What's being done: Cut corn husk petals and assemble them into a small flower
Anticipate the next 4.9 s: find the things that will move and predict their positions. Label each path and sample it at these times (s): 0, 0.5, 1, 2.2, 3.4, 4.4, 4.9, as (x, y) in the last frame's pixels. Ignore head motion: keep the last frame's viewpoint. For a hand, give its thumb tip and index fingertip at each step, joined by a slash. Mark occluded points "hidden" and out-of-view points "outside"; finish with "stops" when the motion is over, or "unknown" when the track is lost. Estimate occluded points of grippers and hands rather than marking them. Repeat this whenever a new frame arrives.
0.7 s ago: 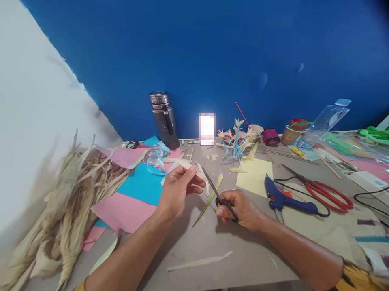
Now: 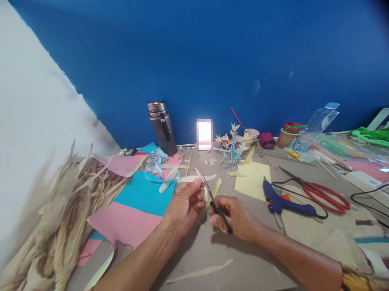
black-handled scissors: (215, 206) (216, 203) (216, 202) (229, 187) (235, 188) (231, 188) (216, 206)
small corn husk petal piece: (196, 179) (197, 181) (197, 180) (206, 196) (220, 199) (218, 197) (209, 194)
left hand: (201, 179)/(197, 184) (204, 181)/(202, 185) (204, 180)/(202, 185) (205, 197)/(206, 201) (215, 192)/(213, 203) (218, 197)/(215, 201) (209, 184)/(205, 191)
right hand: (206, 222)/(217, 219) (206, 217)/(219, 218) (206, 218)/(221, 219) (217, 196)/(229, 204) (225, 198)/(226, 196) (221, 195)/(223, 197) (212, 213)/(217, 227)

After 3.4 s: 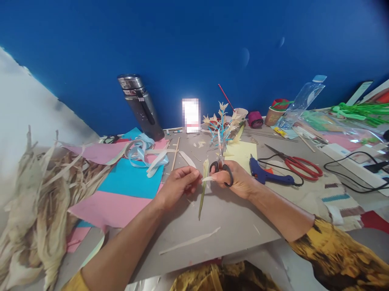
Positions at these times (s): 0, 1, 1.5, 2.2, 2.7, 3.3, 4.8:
black-handled scissors: (221, 167) (217, 167) (202, 185) (206, 184) (207, 194) (207, 194) (221, 166)
small corn husk petal piece: (207, 179) (204, 177) (195, 175) (190, 167) (187, 178) (186, 179) (207, 177)
left hand: (201, 173)/(200, 183) (204, 177)/(201, 181) (194, 166)/(191, 172) (188, 174)/(185, 172) (185, 179)/(186, 178) (184, 179)/(183, 179) (207, 181)/(203, 185)
right hand: (211, 177)/(213, 176) (207, 175)/(209, 176) (198, 191)/(204, 204) (208, 188)/(212, 205) (210, 205)/(217, 214) (207, 211)/(218, 214) (208, 175)/(211, 173)

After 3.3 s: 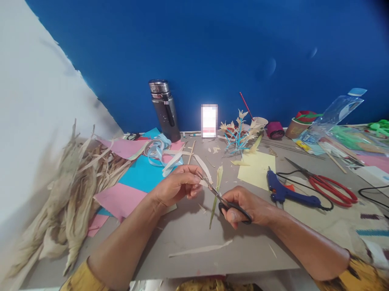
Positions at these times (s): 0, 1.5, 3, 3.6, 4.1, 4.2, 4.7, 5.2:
black-handled scissors: (223, 201) (239, 174) (219, 192) (217, 194) stops
small corn husk petal piece: (203, 183) (223, 184) (210, 178) (206, 180) (208, 180) stops
left hand: (201, 182)/(201, 182) (223, 188)/(218, 191) (211, 174)/(207, 176) stops
right hand: (224, 220)/(232, 224) (225, 182)/(227, 180) (212, 199)/(220, 211) (207, 208)/(221, 211) stops

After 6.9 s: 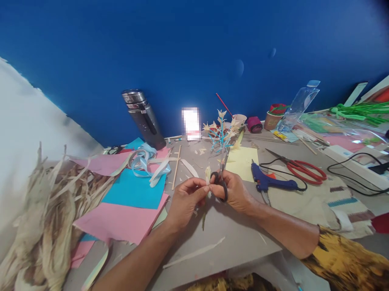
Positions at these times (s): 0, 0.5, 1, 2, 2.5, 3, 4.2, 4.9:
black-handled scissors: (220, 176) (225, 174) (226, 171) (210, 185) (207, 190) (207, 189) (225, 174) (224, 173)
small corn husk petal piece: (208, 188) (210, 185) (210, 184) (198, 173) (198, 174) (198, 174) (208, 182) (210, 185)
left hand: (210, 187)/(207, 189) (211, 188)/(206, 193) (209, 185)/(205, 190) (199, 179)/(196, 180) (200, 178)/(198, 181) (201, 179)/(199, 182) (208, 185)/(204, 189) (210, 188)/(207, 191)
right hand: (209, 189)/(212, 184) (213, 184)/(214, 181) (215, 179)/(216, 178) (206, 192)/(209, 206) (203, 198)/(209, 214) (204, 200)/(209, 213) (212, 184)/(214, 179) (214, 179)/(215, 178)

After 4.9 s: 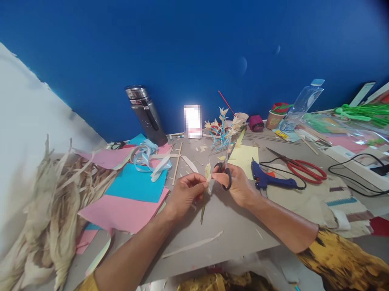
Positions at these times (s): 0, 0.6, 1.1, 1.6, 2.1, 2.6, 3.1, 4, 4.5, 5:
black-handled scissors: (224, 169) (223, 167) (224, 165) (224, 164) (223, 166) (223, 164) (227, 166) (238, 156) (232, 161) (227, 169)
small corn husk petal piece: (209, 180) (195, 151) hidden hidden hidden hidden hidden hidden hidden hidden
wide pale corn husk strip: (190, 165) (190, 165) (190, 165) (190, 165) (194, 169) (202, 165) (215, 185) (221, 181) (218, 186) (209, 189)
left hand: (209, 184)/(206, 186) (196, 157)/(194, 156) (198, 147)/(195, 147) (181, 142)/(185, 145) (192, 167)/(190, 160) (205, 172)/(200, 168) (219, 182)/(212, 185) (186, 161)/(185, 160) (211, 172)/(210, 179) (217, 179)/(210, 182)
right hand: (214, 175)/(215, 174) (212, 176)/(216, 174) (213, 172)/(217, 171) (214, 172)/(216, 171) (213, 174)/(217, 173) (213, 173)/(216, 170) (216, 174)/(219, 172) (226, 163)/(235, 166) (220, 170)/(226, 171) (215, 176)/(220, 177)

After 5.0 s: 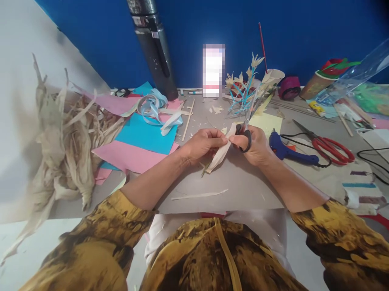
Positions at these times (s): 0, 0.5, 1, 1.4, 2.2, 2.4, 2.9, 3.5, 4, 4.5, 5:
black-handled scissors: (246, 132) (250, 125) (229, 143) (227, 143) (227, 145) (227, 145) (222, 154) (239, 134) (244, 131) (249, 128) (247, 126)
wide pale corn husk strip: (221, 150) (229, 131) (222, 101) (228, 103) (228, 106) (225, 109) (205, 137) (222, 114) (237, 135) (240, 128) (237, 123)
left hand: (233, 141)/(223, 144) (230, 137)/(221, 143) (213, 123)/(206, 129) (218, 124)/(208, 130) (217, 126)/(207, 132) (210, 122)/(209, 127) (212, 130)/(208, 135) (216, 123)/(208, 128) (231, 142)/(222, 144) (233, 145)/(226, 146) (230, 141)/(223, 143)
right hand: (230, 138)/(235, 141) (234, 133)/(234, 134) (219, 154)/(227, 153) (218, 156)/(228, 155) (219, 157)/(231, 156) (218, 157)/(235, 155) (216, 164)/(234, 162) (225, 141)/(227, 140) (231, 141)/(232, 139) (234, 136)/(235, 134) (234, 133)/(233, 130)

